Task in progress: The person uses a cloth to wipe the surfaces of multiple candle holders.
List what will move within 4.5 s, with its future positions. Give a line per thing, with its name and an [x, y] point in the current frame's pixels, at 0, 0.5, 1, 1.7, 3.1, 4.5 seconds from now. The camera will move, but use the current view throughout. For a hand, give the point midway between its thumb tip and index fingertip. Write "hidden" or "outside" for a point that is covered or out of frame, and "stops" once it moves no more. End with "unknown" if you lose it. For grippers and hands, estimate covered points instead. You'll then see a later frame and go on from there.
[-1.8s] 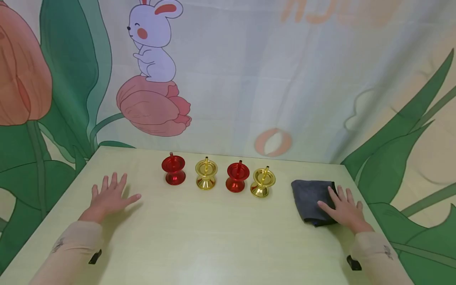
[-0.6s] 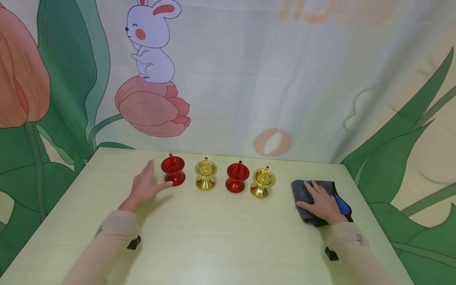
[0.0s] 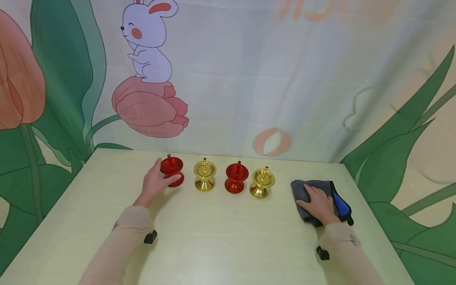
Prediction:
red candle holder: [172, 170] [173, 170] [172, 170] [178, 173] [218, 198] [226, 210]
gray cleaning cloth: [318, 202] [320, 201] [324, 199] [322, 190] [264, 202] [249, 228]
left hand: [174, 164] [175, 163] [176, 162] [182, 165] [220, 191] [231, 200]
right hand: [296, 188] [299, 187] [312, 180] [319, 172] [265, 177] [238, 198]

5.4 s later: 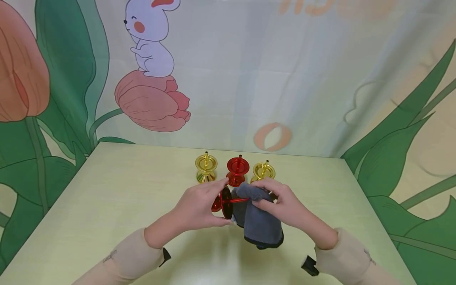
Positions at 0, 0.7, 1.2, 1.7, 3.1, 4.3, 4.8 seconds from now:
gray cleaning cloth: [257, 215] [247, 209] [246, 221] [249, 225] [247, 219] stops
right hand: [249, 191] [234, 208] [233, 202] [236, 201] [234, 195] [239, 186] [236, 191]

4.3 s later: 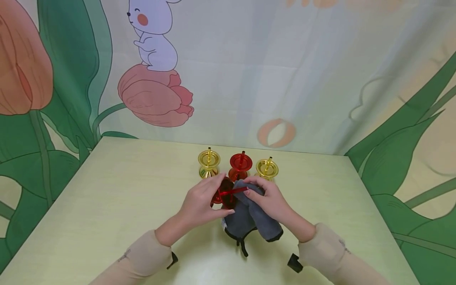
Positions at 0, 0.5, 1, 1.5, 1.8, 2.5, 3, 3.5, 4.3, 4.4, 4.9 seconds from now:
red candle holder: [225, 195] [226, 200] [229, 203] [227, 205] [227, 207] [227, 205] [227, 194] [227, 202] [230, 194] [228, 196] [229, 202]
gray cleaning cloth: [252, 213] [252, 215] [253, 215] [251, 217] [250, 218] [250, 216] [250, 213] [250, 214] [253, 213] [254, 213] [254, 201]

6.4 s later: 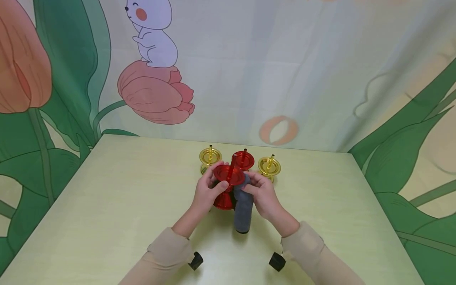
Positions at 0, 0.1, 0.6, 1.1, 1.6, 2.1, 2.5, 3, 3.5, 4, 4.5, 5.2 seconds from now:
red candle holder: [228, 183] [229, 185] [232, 188] [233, 188] [231, 184] [231, 187] [230, 189] [232, 188] [227, 186] [228, 201] [201, 173] [175, 157]
gray cleaning cloth: [243, 200] [244, 201] [247, 203] [250, 203] [248, 203] [250, 204] [250, 205] [253, 202] [249, 202] [252, 210] [256, 206] [260, 208]
left hand: [228, 167] [228, 168] [227, 169] [224, 168] [229, 170] [223, 168] [223, 171] [223, 174] [227, 175] [228, 185] [201, 164] [178, 150]
right hand: [241, 177] [241, 177] [242, 177] [246, 175] [246, 174] [246, 175] [247, 175] [250, 178] [245, 183] [244, 185] [261, 185] [264, 188]

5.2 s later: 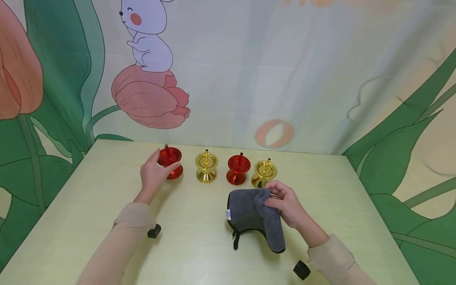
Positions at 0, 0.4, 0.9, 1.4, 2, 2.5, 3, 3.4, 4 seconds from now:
gold candle holder: [207, 165] [207, 165] [207, 165] [207, 165] [208, 166] [209, 166] [210, 170] [215, 183] [226, 198]
gray cleaning cloth: [257, 212] [257, 213] [257, 214] [258, 214] [260, 213] [259, 213] [259, 211] [263, 199] [258, 188]
left hand: [173, 154] [172, 156] [168, 156] [196, 149] [209, 158] [212, 158] [214, 162] [219, 173] [231, 188]
right hand: [261, 192] [262, 192] [262, 193] [263, 192] [266, 193] [265, 192] [265, 190] [270, 178] [262, 169]

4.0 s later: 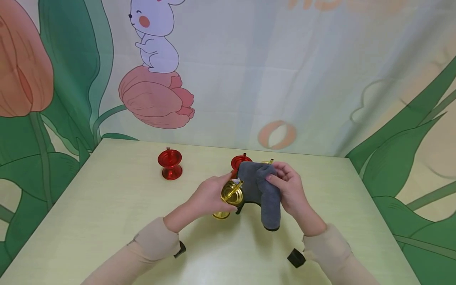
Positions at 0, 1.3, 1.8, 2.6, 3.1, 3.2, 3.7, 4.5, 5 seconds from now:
gray cleaning cloth: [261, 188] [251, 196] [258, 189] [250, 191] [250, 207] [251, 211] [251, 220] stops
right hand: [265, 169] [253, 177] [258, 170] [239, 188] [236, 193] stops

